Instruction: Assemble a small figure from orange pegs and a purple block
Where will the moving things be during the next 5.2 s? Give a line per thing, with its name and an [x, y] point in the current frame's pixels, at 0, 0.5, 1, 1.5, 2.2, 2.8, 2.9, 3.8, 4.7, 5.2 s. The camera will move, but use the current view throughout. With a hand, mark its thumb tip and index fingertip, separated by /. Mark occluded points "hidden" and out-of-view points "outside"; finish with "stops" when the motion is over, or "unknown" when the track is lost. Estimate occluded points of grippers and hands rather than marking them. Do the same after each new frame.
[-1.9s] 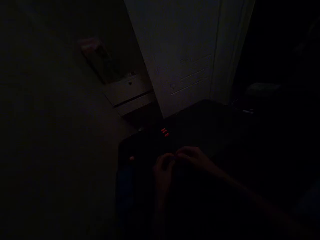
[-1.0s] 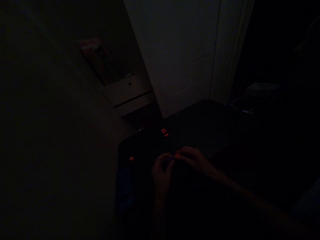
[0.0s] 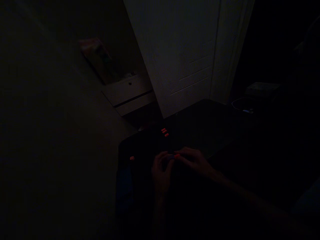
left hand: [173, 159]/[166, 153] [175, 161]/[170, 156] [176, 161]/[169, 154] [173, 159]/[168, 154] [176, 161]/[174, 158] [177, 161]/[172, 157] [176, 161]/[170, 156] [174, 161]/[174, 157] [171, 159]/[168, 156] [173, 160]/[171, 155]
right hand: [177, 157]/[173, 154] [178, 160]/[176, 158] [178, 160]/[177, 159] [180, 159]/[175, 150] [178, 160]/[176, 159] [179, 162]/[175, 160] [179, 162]/[175, 161] [178, 159]/[176, 159] [175, 140]/[170, 136] [167, 137]/[166, 135]

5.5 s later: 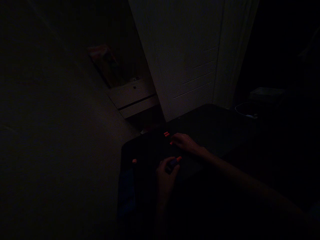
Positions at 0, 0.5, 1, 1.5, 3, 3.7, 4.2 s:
purple block: [173, 163] [165, 158] hidden hidden hidden hidden hidden
orange peg: [179, 159] [162, 154] hidden hidden hidden hidden hidden
orange peg: [172, 143] [170, 146] [168, 158] stops
left hand: [178, 165]/[175, 159] [167, 157]/[164, 154] [168, 159]/[166, 157] stops
right hand: [174, 142]/[171, 141] [172, 148]/[169, 145] [171, 158]/[170, 160] [172, 161]/[171, 161] [171, 159]/[171, 159] [171, 163]/[169, 164] [173, 161]/[171, 162]

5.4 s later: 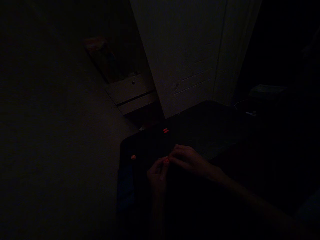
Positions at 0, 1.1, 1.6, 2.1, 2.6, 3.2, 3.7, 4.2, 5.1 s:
left hand: [168, 161]/[168, 158] [164, 162]/[162, 161] [166, 162]/[164, 161] [166, 162]/[164, 160] [170, 164]/[170, 162] [169, 164]/[171, 163] [170, 164]/[169, 160] [167, 162]/[168, 159] [163, 160]/[163, 157]
right hand: [170, 159]/[171, 162] [173, 163]/[171, 159] [171, 163]/[170, 159] [171, 163]/[169, 160] [173, 164]/[170, 162] [172, 165]/[170, 162] [172, 161]/[170, 156] [174, 159]/[170, 154] [175, 158]/[171, 152]

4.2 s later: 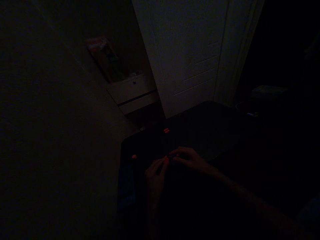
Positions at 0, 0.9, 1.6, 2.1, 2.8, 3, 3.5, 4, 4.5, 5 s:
right hand: [173, 159]/[170, 154] [175, 158]/[171, 152] [169, 161]/[167, 160] [168, 162]/[168, 162] [170, 159]/[170, 160] [168, 163]/[167, 162] [169, 165]/[169, 165] [169, 162]/[169, 164] [169, 162]/[167, 162] [169, 161]/[167, 161]

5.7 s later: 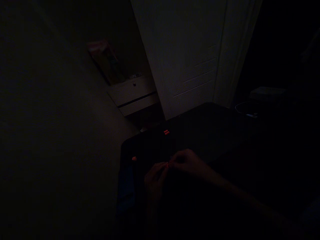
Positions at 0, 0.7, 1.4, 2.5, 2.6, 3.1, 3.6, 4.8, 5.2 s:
right hand: [170, 165]/[170, 166] [172, 166]/[170, 168] [170, 163]/[169, 165] [175, 163]/[173, 158] [174, 163]/[172, 160] [174, 164]/[170, 160] [174, 164]/[172, 162] [173, 164]/[171, 160] [172, 165]/[169, 162]

